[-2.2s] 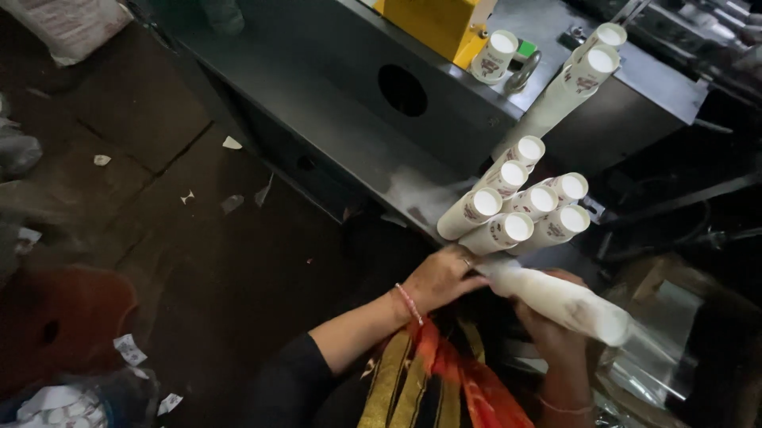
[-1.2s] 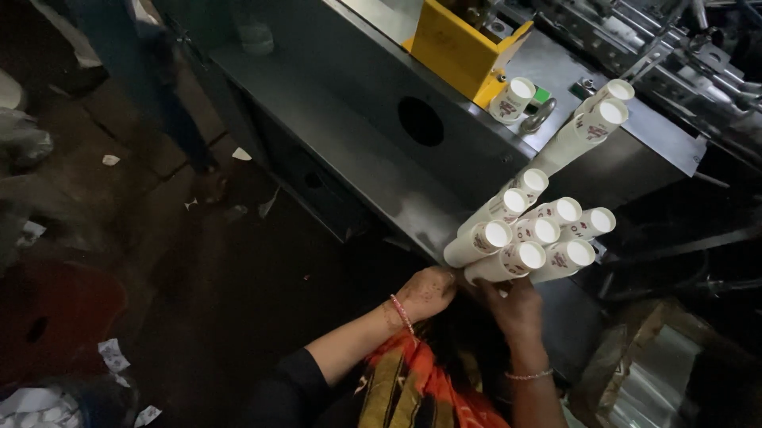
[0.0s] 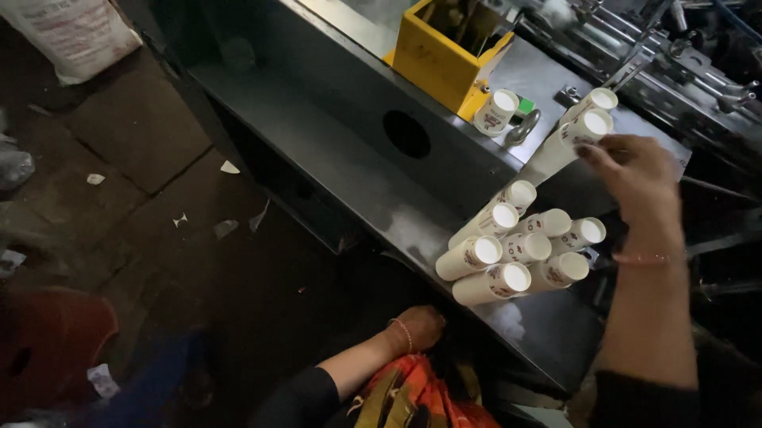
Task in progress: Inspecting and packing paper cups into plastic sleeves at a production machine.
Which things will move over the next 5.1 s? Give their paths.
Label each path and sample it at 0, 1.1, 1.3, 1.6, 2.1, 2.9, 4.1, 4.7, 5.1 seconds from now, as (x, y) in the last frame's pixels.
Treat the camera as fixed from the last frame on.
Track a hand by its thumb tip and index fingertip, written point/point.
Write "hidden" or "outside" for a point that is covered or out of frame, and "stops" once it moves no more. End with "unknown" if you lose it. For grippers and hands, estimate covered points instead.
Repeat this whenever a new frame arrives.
stack of white paper cups: (563, 149) (550, 313) (546, 311) (552, 316) (548, 312) (559, 296) stops
stack of white paper cups: hidden hidden hidden hidden hidden hidden hidden (667, 362) (501, 384)
left hand: (437, 330)/(438, 329) (455, 307)/(458, 302) (457, 310)/(459, 306) (485, 324)/(497, 314) (499, 323)/(516, 314) (503, 337)/(504, 335) (525, 340)/(521, 337) (505, 313)/(520, 315) (422, 286)/(449, 287)
right hand: (578, 156)/(597, 152) (556, 329)/(575, 293) (548, 326)/(571, 292) (550, 329)/(572, 299) (538, 326)/(560, 304) (544, 340)/(571, 330) unknown

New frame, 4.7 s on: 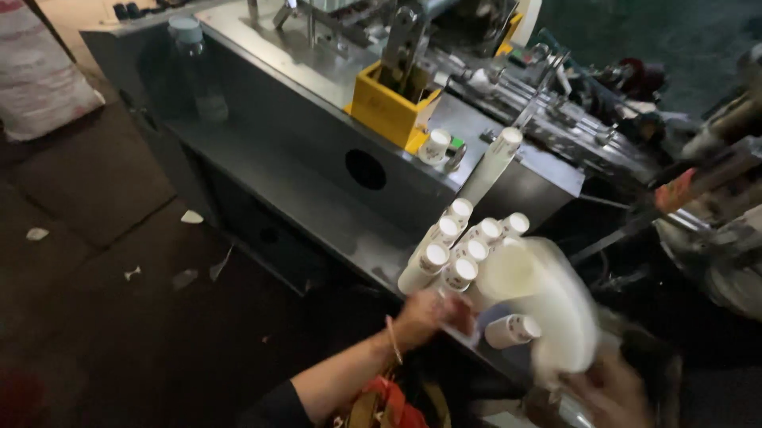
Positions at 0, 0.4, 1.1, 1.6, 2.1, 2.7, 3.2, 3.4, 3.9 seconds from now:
stack of white paper cups: (557, 300) (461, 340) (494, 318) (494, 311) (499, 309) (489, 287) stops
stack of white paper cups: (511, 331) (511, 331) (511, 331) (511, 331) (511, 331) (526, 338) (479, 318) (475, 310) (483, 313)
left hand: (455, 305)/(468, 310) (387, 287)/(409, 292) (441, 341)/(434, 335) (442, 328)/(456, 314) (453, 323)/(468, 313) (452, 347)/(449, 342) (439, 343)/(439, 342) (439, 327)/(447, 317) (450, 328)/(465, 317)
right hand: (568, 368)/(572, 336) (519, 366)/(516, 350) (480, 326)/(497, 296) (483, 321)/(503, 292) (492, 317)/(516, 295) (524, 349)/(540, 324) (484, 323)/(500, 297) (476, 314)/(495, 290) (480, 321)/(504, 299)

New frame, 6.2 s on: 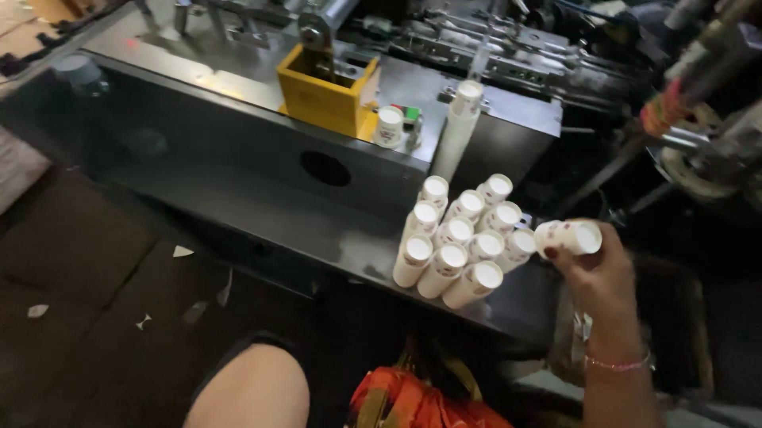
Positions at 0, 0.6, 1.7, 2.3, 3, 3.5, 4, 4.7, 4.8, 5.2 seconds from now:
stack of white paper cups: (457, 131) (461, 140) (489, 153) (622, 231) (544, 320) (522, 311) (521, 313) (491, 312) stops
short stack of white paper cups: (568, 238) (475, 102) hidden hidden hidden hidden hidden hidden hidden hidden
short stack of white paper cups: hidden hidden hidden hidden hidden hidden hidden (554, 271) (549, 250) (527, 239)
right hand: (555, 246)/(568, 227) (464, 111)/(480, 94) (475, 179)/(483, 153) (553, 276)/(560, 250) (541, 345)/(558, 289) (516, 326)/(531, 289) (514, 329)/(530, 296) (544, 284)/(562, 263) (531, 268)/(544, 251) (582, 281)/(586, 270)

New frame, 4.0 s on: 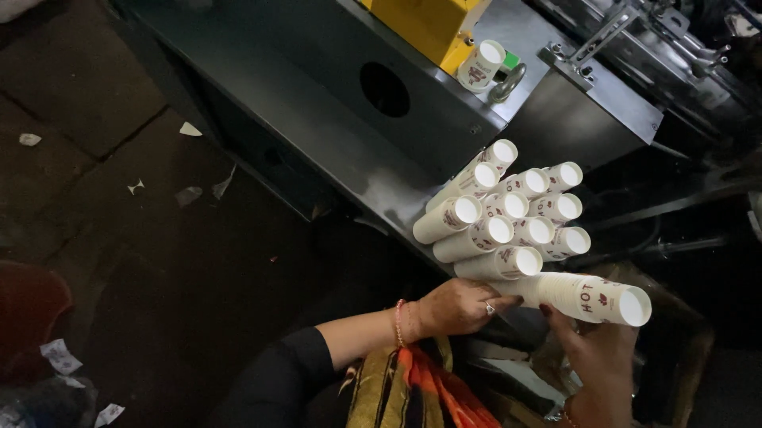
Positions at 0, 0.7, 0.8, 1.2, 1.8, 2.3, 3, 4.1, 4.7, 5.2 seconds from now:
stack of white paper cups: (569, 296) (539, 286) (539, 286) (539, 286) (539, 286) (539, 286) (539, 286) (539, 286) (483, 347) (510, 402)
short stack of white paper cups: hidden (627, 267) (619, 245) (604, 228) stops
clear plastic sleeve: hidden hidden hidden hidden (615, 311) (492, 328) (498, 333) (557, 327) (480, 337) (516, 386)
left hand: (495, 308)/(519, 298) (475, 317)/(487, 311) (469, 322)/(485, 315) (456, 310)/(469, 302) (481, 308)/(490, 301) (472, 283)/(488, 281) (494, 306)/(503, 304) (510, 297)/(518, 298) (494, 298)/(497, 293) (525, 381)/(539, 358)
right hand: (543, 308)/(573, 283) (578, 275)/(605, 261) (566, 256)/(587, 244) (616, 284)/(623, 276) (646, 341)/(644, 332) (538, 359)/(550, 366) (526, 404)/(520, 395) (594, 305)/(590, 299) (528, 303)/(527, 297) (593, 336)/(605, 336)

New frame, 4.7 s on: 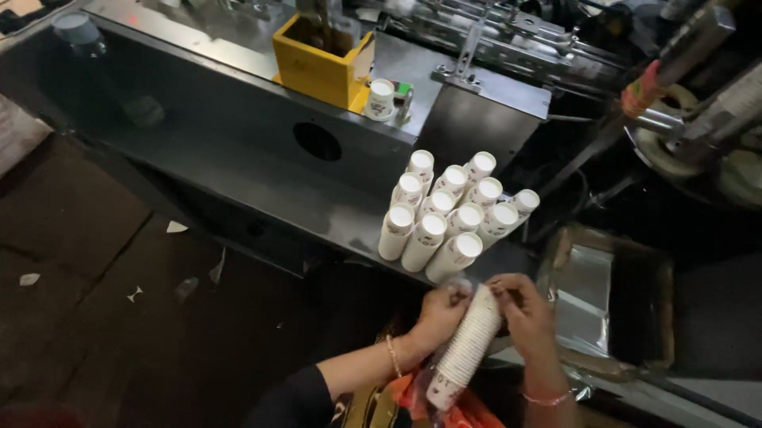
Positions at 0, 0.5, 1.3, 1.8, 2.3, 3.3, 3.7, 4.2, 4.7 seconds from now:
stack of white paper cups: (466, 346) (470, 378) hidden hidden hidden hidden hidden hidden hidden
stack of white paper cups: (454, 258) (454, 258) (454, 258) (454, 258) (454, 258) (454, 258) (443, 327) (459, 361) (473, 357)
clear plastic sleeve: (464, 339) (482, 365) hidden hidden hidden hidden hidden hidden hidden
clear plastic sleeve: hidden hidden (461, 328) (461, 331) (476, 341) (485, 249) (447, 331) (461, 356) (473, 356)
left hand: (467, 299)/(469, 293) (491, 359)/(503, 336) (475, 280)/(478, 294) (442, 300)/(446, 301) (452, 311)/(459, 299) (442, 264)/(452, 262) (425, 296)/(427, 290) (464, 293)/(469, 283) (490, 355)/(489, 332)
right hand: (494, 294)/(493, 289) (527, 298)/(534, 294) (447, 341)/(461, 309) (478, 334)/(472, 332) (472, 338)/(470, 330) (499, 251)/(501, 247) (465, 284)/(462, 275) (473, 315)/(478, 311) (495, 373)/(504, 356)

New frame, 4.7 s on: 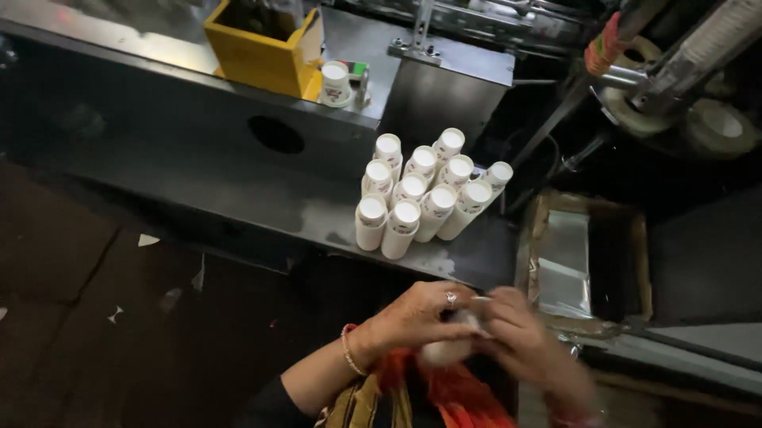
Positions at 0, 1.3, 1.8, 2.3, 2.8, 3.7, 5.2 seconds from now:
stack of white paper cups: (435, 214) (435, 214) (435, 214) (435, 214) (435, 214) (435, 214) (424, 252)
clear plastic sleeve: hidden hidden (538, 271) (467, 294) (443, 319) (426, 334) (440, 264)
left hand: (470, 332)/(469, 309) (435, 299)/(434, 293) (476, 276)/(470, 266) (442, 261)/(443, 263) (423, 285)/(425, 287) (415, 314)/(435, 299) (410, 252)/(412, 248)
right hand: (479, 348)/(487, 330) (542, 246)/(541, 232) (561, 286)/(561, 279) (485, 302)/(482, 291) (456, 322)/(449, 316) (457, 267)/(458, 251) (446, 226)/(444, 224)

